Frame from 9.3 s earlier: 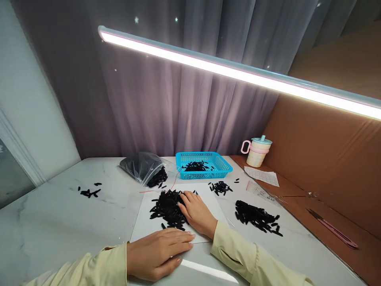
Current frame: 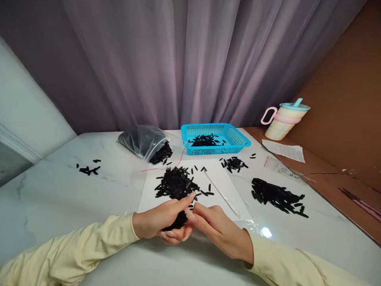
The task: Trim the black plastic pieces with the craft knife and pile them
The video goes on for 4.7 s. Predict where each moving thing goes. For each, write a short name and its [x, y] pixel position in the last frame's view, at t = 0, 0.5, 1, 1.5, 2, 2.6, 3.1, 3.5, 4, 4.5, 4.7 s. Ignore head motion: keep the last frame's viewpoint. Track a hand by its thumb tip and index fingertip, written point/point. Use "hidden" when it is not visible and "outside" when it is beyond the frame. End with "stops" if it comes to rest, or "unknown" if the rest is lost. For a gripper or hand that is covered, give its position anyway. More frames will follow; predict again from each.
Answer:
handful of black plastic pieces: [177, 222] [175, 228] [173, 217] [173, 211] stops
small black plastic piece: [191, 207] [187, 216] [194, 211] [193, 205] [193, 206] [195, 210] [194, 212] [194, 211] stops
left hand: [193, 191]/[184, 233] [196, 198]/[192, 248] [193, 197]/[193, 236] [193, 199]/[187, 219] [195, 200]/[188, 221] [194, 205]/[187, 220] [194, 208]/[187, 223] [194, 204]/[187, 225] [194, 205]/[187, 223] stops
right hand: [189, 214]/[194, 230] [189, 223]/[197, 235] [195, 203]/[209, 221] [195, 199]/[195, 220] [198, 205]/[197, 217] [201, 215]/[200, 217] [200, 209]/[198, 220] [201, 212]/[199, 218] [200, 208]/[200, 218] stops

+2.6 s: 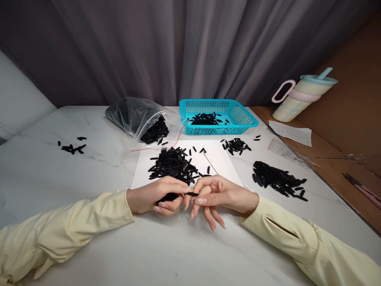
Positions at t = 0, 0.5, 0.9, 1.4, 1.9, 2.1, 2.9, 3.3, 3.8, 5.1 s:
right hand: [199, 201]/[198, 201] [199, 194]/[195, 205] [199, 197]/[197, 202] [198, 192]/[198, 203] [198, 189]/[196, 204] [199, 189]/[198, 201] [201, 195]/[199, 198] [201, 198]/[197, 192] [203, 201]/[197, 195] [204, 195]/[199, 195]

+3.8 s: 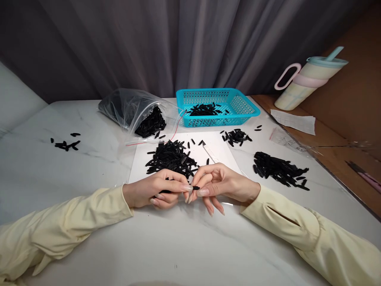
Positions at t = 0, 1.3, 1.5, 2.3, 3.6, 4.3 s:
small black plastic piece: [195, 188] [195, 186] [193, 183] [191, 180] [192, 179] [191, 176]
left hand: [189, 188]/[184, 198] [191, 185]/[186, 199] [191, 183]/[186, 196] [191, 180]/[186, 194] [189, 178]/[185, 193] [188, 174]/[182, 189]
right hand: [201, 193]/[195, 187] [202, 188]/[197, 188] [199, 185]/[194, 187] [197, 182]/[187, 181] [208, 181]/[193, 180] [200, 179]/[192, 176]

